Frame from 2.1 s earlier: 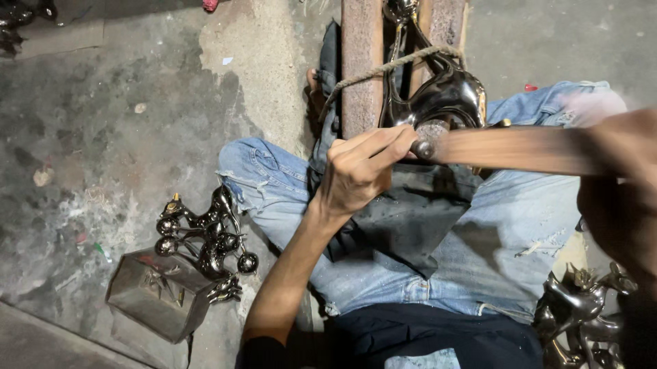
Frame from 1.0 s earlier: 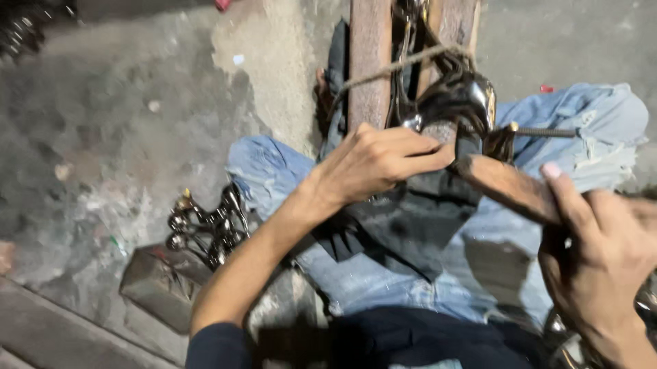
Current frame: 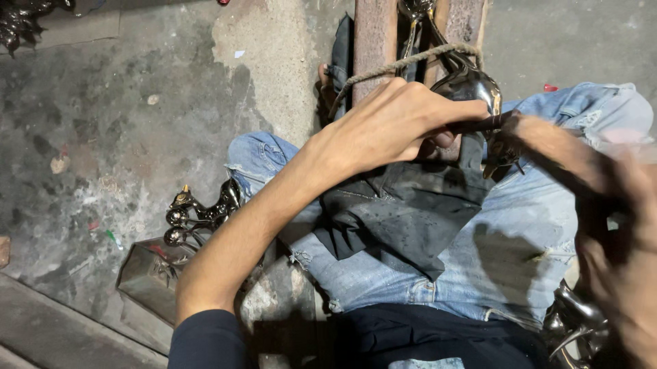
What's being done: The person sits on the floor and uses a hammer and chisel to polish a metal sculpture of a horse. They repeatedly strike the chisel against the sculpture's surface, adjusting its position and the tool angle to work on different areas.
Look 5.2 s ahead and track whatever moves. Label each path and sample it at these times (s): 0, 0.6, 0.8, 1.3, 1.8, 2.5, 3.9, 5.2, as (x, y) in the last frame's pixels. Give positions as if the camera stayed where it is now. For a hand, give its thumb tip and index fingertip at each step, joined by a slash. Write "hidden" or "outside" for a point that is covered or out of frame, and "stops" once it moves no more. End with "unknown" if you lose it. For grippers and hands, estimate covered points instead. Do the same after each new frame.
wooden mallet stick: (580, 166) (625, 215) (634, 142) (615, 219) (615, 101) (560, 112) (600, 148) (608, 110)
steel chisel: (474, 124) (477, 135) (465, 137) (376, 131) (389, 141) (413, 142) (483, 138) (493, 96)
left hand: (430, 132)/(489, 107) (428, 130)/(473, 121) (418, 136)/(461, 123) (400, 135)/(395, 124) (405, 136)/(402, 130) (402, 140)/(406, 124) (434, 141)/(473, 130) (454, 120)/(491, 77)
right hand: (600, 216)/(613, 199) (589, 202)/(595, 195) (585, 197)/(591, 188) (592, 211)/(625, 195) (596, 156)/(638, 101) (608, 119)/(557, 86) (615, 188)/(604, 129) (601, 138)/(594, 142)

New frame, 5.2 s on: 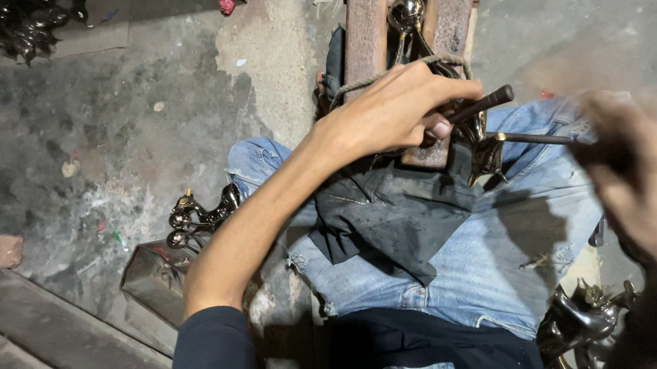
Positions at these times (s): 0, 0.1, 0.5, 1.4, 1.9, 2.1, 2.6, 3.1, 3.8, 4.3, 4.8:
wooden mallet stick: (601, 118) (612, 93) (559, 95) (628, 99) (637, 160) (654, 62) (476, 104) (516, 89) outside (646, 152) (623, 156)
steel chisel: (477, 107) (477, 105) (466, 102) (370, 126) (388, 129) (387, 129) (385, 147) (419, 122) (447, 115) (433, 98) (472, 97)
left hand: (440, 129)/(475, 88) (437, 129)/(476, 87) (431, 126)/(461, 94) (389, 130)/(393, 112) (403, 132)/(394, 124) (399, 134)/(394, 127) (402, 137)/(396, 129) (402, 138)/(413, 115) (404, 140)/(444, 110) (418, 112)/(447, 93) (442, 120)/(483, 82)
right hand: (594, 147)/(588, 150) (598, 134)/(599, 124) (581, 123)/(580, 79) (592, 162)/(607, 113) (614, 151)/(646, 111) (595, 105)/(617, 49) (533, 81)/(481, 39) (578, 93)/(574, 61) (607, 115)/(603, 87) (614, 159)/(609, 151) (573, 163)/(604, 141)

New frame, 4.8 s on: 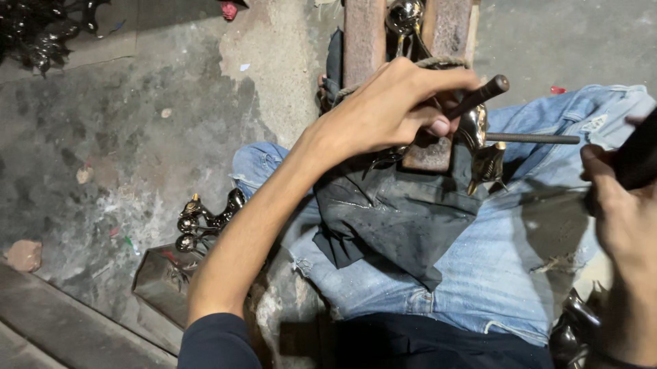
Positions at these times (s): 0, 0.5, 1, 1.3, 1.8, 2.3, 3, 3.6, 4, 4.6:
wooden mallet stick: (637, 156) (639, 143) outside (652, 36) (611, 41) (650, 54) (406, 87) (490, 6) (544, 88) (560, 81)
steel chisel: (472, 99) (471, 96) (465, 87) (458, 82) (438, 84) (382, 123) (378, 133) (399, 118) (428, 114) (446, 110)
left hand: (443, 123)/(483, 84) (441, 120)/(478, 84) (440, 117)/(473, 70) (438, 111)/(464, 66) (418, 116)/(432, 79) (400, 132)/(390, 119) (402, 135)/(390, 130) (398, 127)/(405, 110) (403, 132)/(426, 104) (413, 138)/(443, 104)
right hand: (583, 163)/(616, 140) (590, 130)/(608, 97) (607, 87)/(620, 56) (570, 101)/(567, 43) (566, 80)/(561, 35) (604, 101)/(603, 99) (497, 83)/(420, 55) (535, 51)/outside (586, 86)/(555, 26) (601, 118)/(589, 55)

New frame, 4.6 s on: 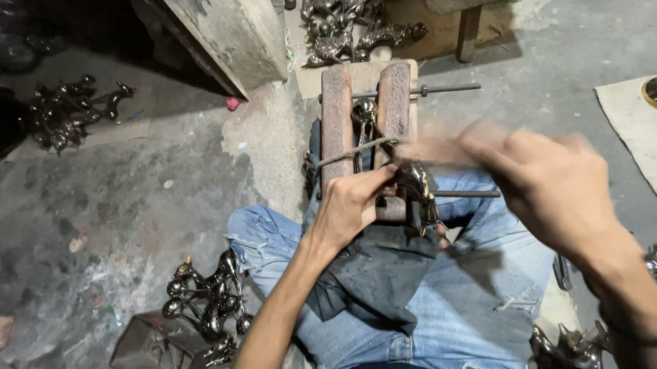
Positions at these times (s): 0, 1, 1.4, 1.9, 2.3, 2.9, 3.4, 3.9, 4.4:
wooden mallet stick: (467, 152) (568, 179) (556, 154) (522, 153) (491, 129) (463, 146) (516, 134) (573, 112) (479, 179)
steel chisel: (395, 172) (409, 173) (422, 176) (418, 171) (407, 160) (393, 157) (379, 162) (394, 169) (384, 168)
left hand: (374, 194)/(392, 168) (397, 185)/(424, 165) (393, 189)/(429, 167) (395, 184)/(425, 161) (397, 177)/(407, 153) (381, 174)/(394, 151) (375, 175)/(385, 155) (386, 187)/(391, 160) (375, 179)/(382, 161)
right hand: (499, 175)/(479, 135) (524, 197)/(538, 188) (507, 183)/(538, 150) (493, 186)/(491, 140) (501, 166)/(498, 121) (498, 171)/(481, 125) (493, 167)/(515, 145) (525, 148)/(546, 114) (509, 203)/(500, 162)

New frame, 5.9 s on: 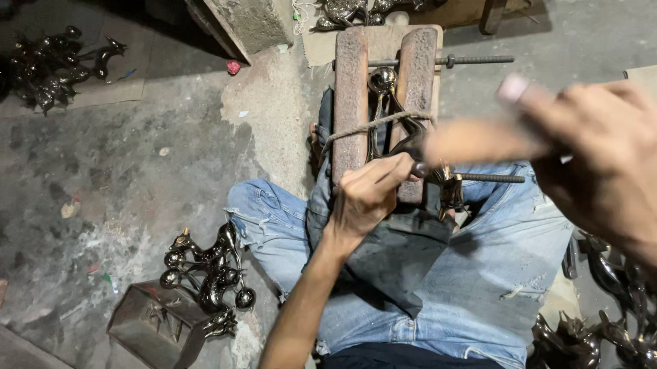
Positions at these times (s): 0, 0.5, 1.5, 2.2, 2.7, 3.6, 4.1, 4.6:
wooden mallet stick: (508, 140) (510, 176) (513, 174) (565, 160) (549, 118) (491, 113) (513, 99) (480, 113)
steel chisel: (418, 169) (423, 185) (436, 167) (441, 153) (438, 149) (412, 138) (397, 143) (405, 149)
left hand: (393, 167)/(413, 151) (414, 186)/(424, 171) (405, 173)/(428, 157) (413, 162)/(448, 142) (416, 158)/(447, 139) (402, 151)/(414, 129) (402, 154)/(403, 140) (403, 158)/(411, 140)
right hand: (520, 147)/(507, 91) (544, 157)/(594, 120) (562, 190)/(533, 134) (552, 180)/(571, 146) (536, 145)/(547, 102) (538, 122)/(502, 80) (522, 123)/(524, 76) (526, 114)/(503, 63)

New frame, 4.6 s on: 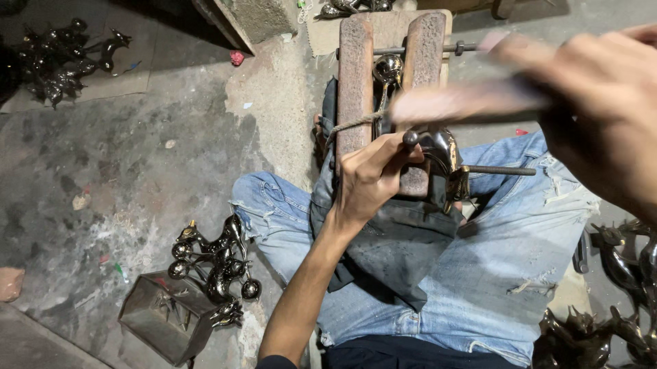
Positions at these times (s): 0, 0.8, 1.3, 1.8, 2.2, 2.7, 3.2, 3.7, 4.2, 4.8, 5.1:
wooden mallet stick: (488, 103) (584, 116) (597, 133) (642, 123) (634, 129) (566, 139) (644, 127) (517, 192) (441, 267) stops
steel chisel: (410, 140) (433, 157) (442, 171) (437, 151) (443, 146) (458, 155) (371, 104) (395, 139) (411, 148) (401, 202) (400, 222)
dark metal horse sculpture: (433, 146) (433, 146) (433, 146) (433, 146) (433, 146) (433, 146) (433, 146) (430, 146) (436, 153) (403, 235) (397, 255)
threaded metal rod: (501, 170) (501, 170) (501, 170) (501, 170) (501, 170) (501, 170) (501, 170) (501, 170) (468, 166) (461, 131) (450, 115)
rope loop: (376, 117) (376, 117) (376, 117) (376, 117) (376, 117) (376, 117) (376, 117) (376, 117) (376, 117) (389, 144) (381, 173)
left hand: (407, 151)/(416, 132) (395, 167)/(425, 148) (419, 167)/(441, 158) (425, 154)/(443, 149) (422, 157)/(457, 139) (421, 158)/(469, 147) (386, 127)/(398, 118) (410, 153)/(395, 127) (411, 164)/(411, 110) (376, 247)/(385, 195) (378, 261)/(390, 218)
right hand: (537, 103)/(512, 49) (551, 120)/(554, 81) (560, 131)/(552, 116) (591, 121)/(609, 113) (578, 135)/(598, 126) (574, 142)/(567, 111) (588, 154)/(614, 147) (531, 204)/(556, 175) (464, 172)/(471, 162) (456, 127)/(463, 123) (444, 119)/(446, 87)

